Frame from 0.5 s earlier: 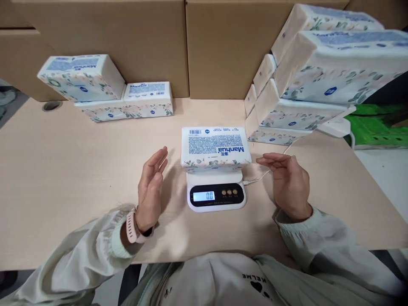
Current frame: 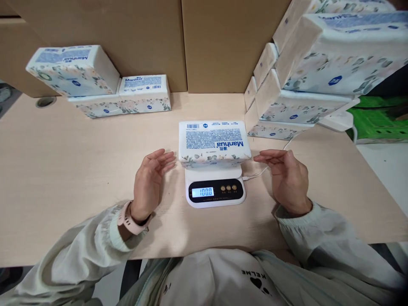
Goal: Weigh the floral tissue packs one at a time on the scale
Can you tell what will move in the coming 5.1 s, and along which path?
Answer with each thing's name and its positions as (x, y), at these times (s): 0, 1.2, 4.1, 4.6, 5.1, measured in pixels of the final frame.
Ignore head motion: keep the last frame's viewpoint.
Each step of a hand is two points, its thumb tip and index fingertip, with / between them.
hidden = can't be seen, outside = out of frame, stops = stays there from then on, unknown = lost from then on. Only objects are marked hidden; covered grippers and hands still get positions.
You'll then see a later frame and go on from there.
floral Manhua tissue pack: (144, 94) (144, 94) (144, 94) (196, 115) (217, 146)
left hand: (156, 158)/(165, 152) (159, 157)/(165, 155) (89, 94)/(113, 103) (113, 126)/(176, 111) (158, 155)/(173, 138)
right hand: (288, 149)/(263, 153) (287, 151)/(264, 153) (183, 108)/(191, 122) (251, 138)/(224, 99) (279, 160)/(270, 141)

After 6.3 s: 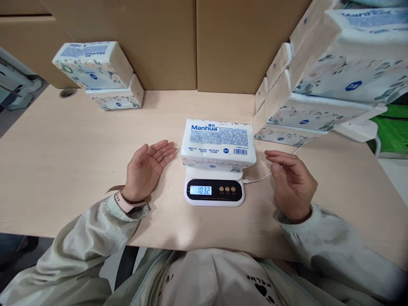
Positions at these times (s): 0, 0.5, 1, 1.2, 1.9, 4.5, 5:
floral Manhua tissue pack: (219, 144) (219, 144) (219, 144) (219, 144) (216, 146) outside outside
floral Manhua tissue pack: (93, 65) (93, 65) (93, 65) (93, 65) (93, 65) hidden (209, 116)
left hand: (149, 140)/(166, 143) (146, 139)/(165, 143) (146, 140)/(165, 143) (146, 140)/(165, 144) (161, 149)/(186, 142) unknown
right hand: (272, 164)/(267, 162) (269, 165)/(264, 159) (267, 167)/(262, 160) (266, 167)/(261, 160) (249, 175)/(252, 143) unknown

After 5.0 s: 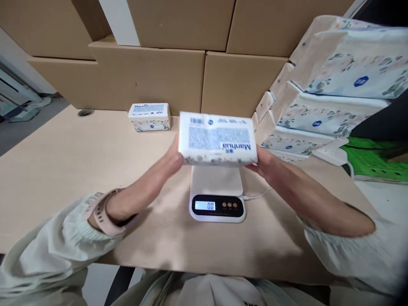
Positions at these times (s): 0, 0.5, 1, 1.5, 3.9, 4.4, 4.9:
floral Manhua tissue pack: (218, 139) (343, 193) stops
floral Manhua tissue pack: (150, 116) (150, 116) (150, 116) (150, 116) (150, 116) (150, 116) (176, 117)
left hand: (188, 148)/(205, 128) (178, 165)/(184, 154) (158, 162)/(174, 159) (159, 162)/(176, 160) (234, 126)/(226, 117) (118, 102)/(132, 113) (152, 120)/(171, 115)
right hand: (259, 155)/(234, 138) (273, 182)/(269, 162) (284, 184)/(276, 168) (268, 182)/(264, 179) unknown

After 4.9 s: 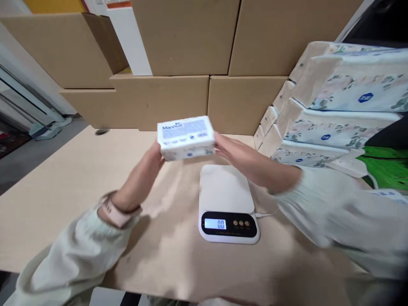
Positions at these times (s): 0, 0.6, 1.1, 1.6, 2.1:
floral Manhua tissue pack: (186, 139) (236, 180) stops
left hand: (164, 142)/(181, 136) (178, 193)/(182, 172) (170, 189)/(182, 173) (171, 189)/(185, 175) (172, 188)/(185, 176)
right hand: (220, 143)/(204, 140) (302, 209)/(287, 184) (304, 208)/(277, 188) (300, 209)/(275, 189) (300, 208)/(275, 189)

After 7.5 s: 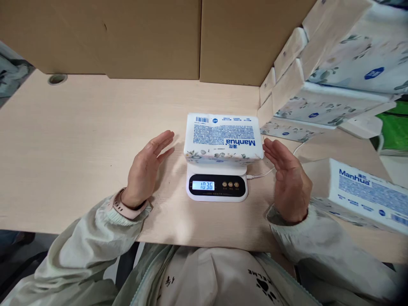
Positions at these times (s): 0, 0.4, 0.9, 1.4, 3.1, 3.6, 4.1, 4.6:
floral Manhua tissue pack: (224, 139) (224, 139) (224, 139) (224, 139) (126, 103) (122, 85) stops
floral Manhua tissue pack: (363, 196) (363, 196) (363, 196) (363, 196) (363, 196) (363, 196) (338, 148) (227, 144)
left hand: (151, 137)/(172, 133) (154, 141)/(171, 136) (157, 144)/(172, 139) (157, 145)/(172, 140) (149, 121)/(139, 97) (345, 185)/(340, 160) unknown
right hand: (287, 166)/(275, 141) (290, 166)/(273, 145) (287, 166)/(271, 146) (289, 168)/(272, 145) (154, 212)/(156, 171) unknown

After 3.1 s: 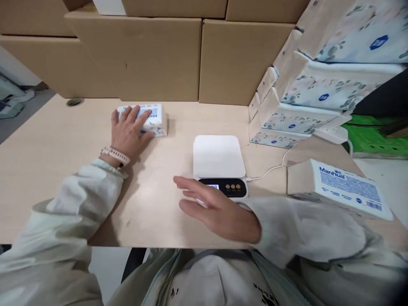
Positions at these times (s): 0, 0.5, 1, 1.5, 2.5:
floral Manhua tissue pack: (143, 120) (150, 106) stops
floral Manhua tissue pack: (341, 189) (341, 189) (312, 147) (230, 149) (230, 149)
left hand: (161, 133)/(152, 115) (316, 168)/(315, 155) unknown

